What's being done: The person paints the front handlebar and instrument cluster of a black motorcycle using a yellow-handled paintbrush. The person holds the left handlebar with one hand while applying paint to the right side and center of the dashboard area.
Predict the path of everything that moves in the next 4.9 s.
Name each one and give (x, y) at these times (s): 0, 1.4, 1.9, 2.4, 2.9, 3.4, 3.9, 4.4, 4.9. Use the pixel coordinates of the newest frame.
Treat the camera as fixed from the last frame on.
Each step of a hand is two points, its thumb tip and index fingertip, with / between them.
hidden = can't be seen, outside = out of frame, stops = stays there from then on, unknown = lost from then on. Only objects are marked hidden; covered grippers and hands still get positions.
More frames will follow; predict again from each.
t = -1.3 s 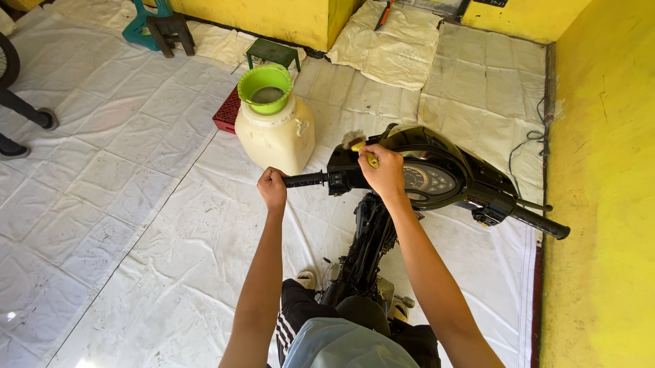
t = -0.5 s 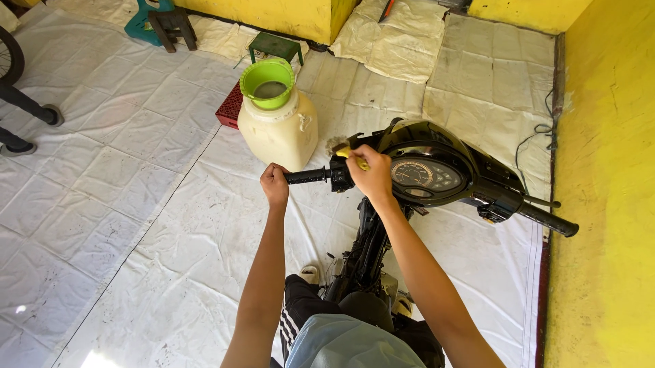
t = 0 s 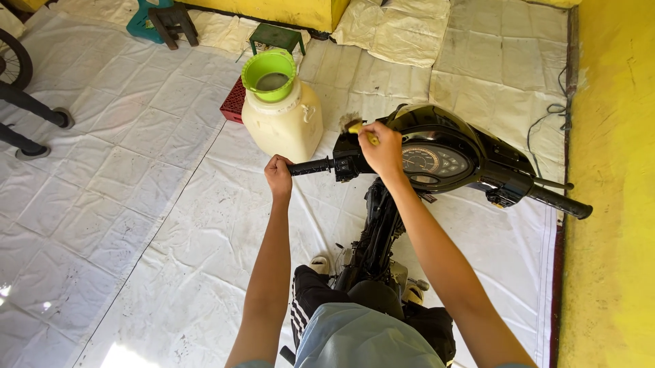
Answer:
yellow-handled paintbrush: (360, 130) (356, 202) (356, 198) (356, 202) (356, 198) (363, 196) (368, 194) (355, 193) (363, 195)
right hand: (361, 132)/(358, 132) (360, 212)/(358, 210) (359, 208)/(358, 205) (359, 210)/(357, 207) (358, 208)/(358, 205) (363, 205)/(363, 202) (368, 204)/(367, 201) (355, 204)/(353, 203) (362, 207)/(360, 205)

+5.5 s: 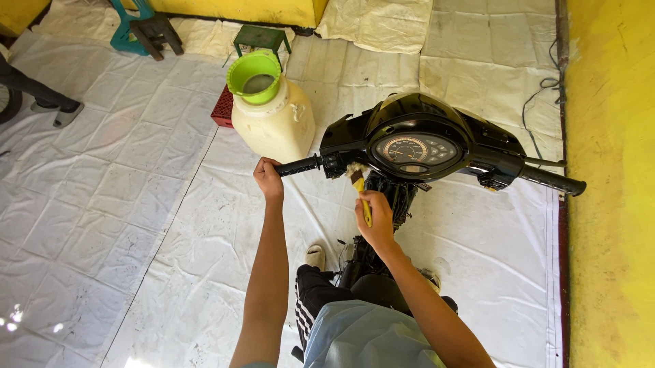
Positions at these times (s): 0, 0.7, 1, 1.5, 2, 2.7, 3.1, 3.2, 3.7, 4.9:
yellow-handled paintbrush: (360, 188) (425, 209) (419, 204) (461, 204) (412, 207) (456, 201) (491, 199) (481, 199) (461, 205) (481, 201)
right hand: (358, 200)/(360, 196) (424, 217)/(422, 212) (417, 208)/(417, 204) (456, 207)/(458, 202) (411, 211)/(411, 208) (452, 207)/(457, 207) (488, 204)/(491, 205) (479, 205)/(482, 206) (464, 215)/(466, 212) (483, 209)/(483, 208)

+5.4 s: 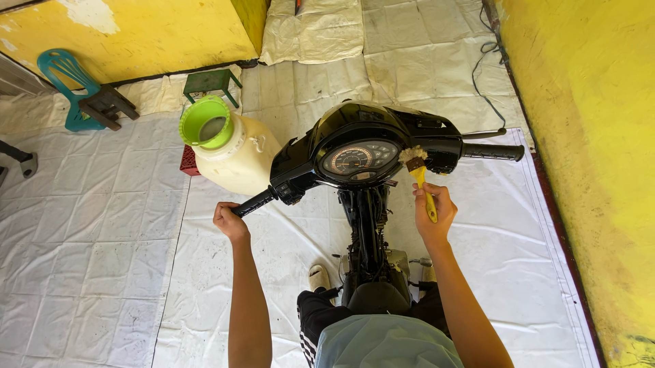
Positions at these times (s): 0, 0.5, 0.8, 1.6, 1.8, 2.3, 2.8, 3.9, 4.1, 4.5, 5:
yellow-handled paintbrush: (421, 179) (435, 176) (453, 180) (433, 180) (450, 179) (453, 176) (454, 177) (459, 184) (445, 180) (446, 193) (426, 181)
right hand: (422, 186)/(425, 187) (436, 187)/(438, 185) (453, 189)/(455, 188) (436, 189)/(440, 189) (449, 189)/(452, 188) (454, 186)/(456, 186) (455, 185)/(458, 182) (461, 192)/(463, 191) (457, 192)/(458, 191) (463, 198)/(465, 197) (426, 187)/(427, 185)

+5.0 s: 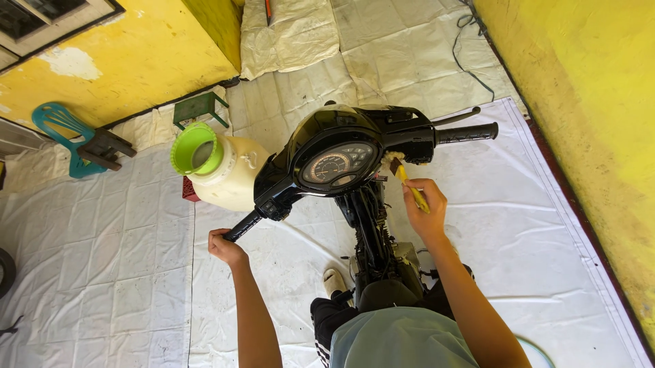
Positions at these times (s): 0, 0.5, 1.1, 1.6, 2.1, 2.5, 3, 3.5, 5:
yellow-handled paintbrush: (405, 180) (361, 202) (336, 203) (468, 166) (456, 150) (485, 158) (502, 147) (446, 135) (380, 185)
right hand: (407, 185)/(407, 184) (366, 217)/(357, 216) (344, 218)/(336, 216) (466, 172)/(466, 168) (460, 153)/(459, 150) (489, 166)/(486, 160) (508, 151)/(505, 145) (449, 139)/(447, 130) (378, 202)/(370, 198)

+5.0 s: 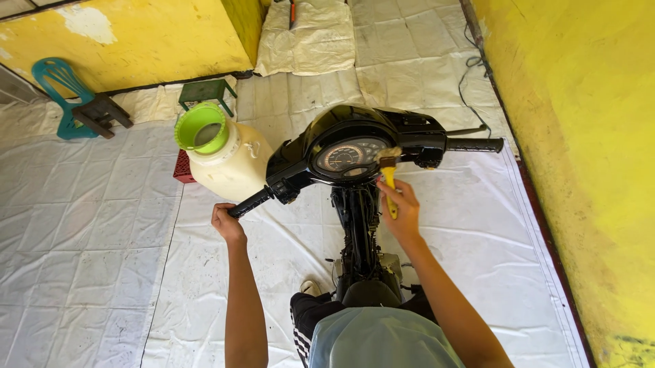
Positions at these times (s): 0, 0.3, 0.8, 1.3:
yellow-handled paintbrush: (389, 177) (355, 190) (355, 188) (338, 170)
right hand: (383, 193)/(378, 187) (351, 208)/(343, 204) (354, 200)/(344, 195) (331, 189)/(326, 178)

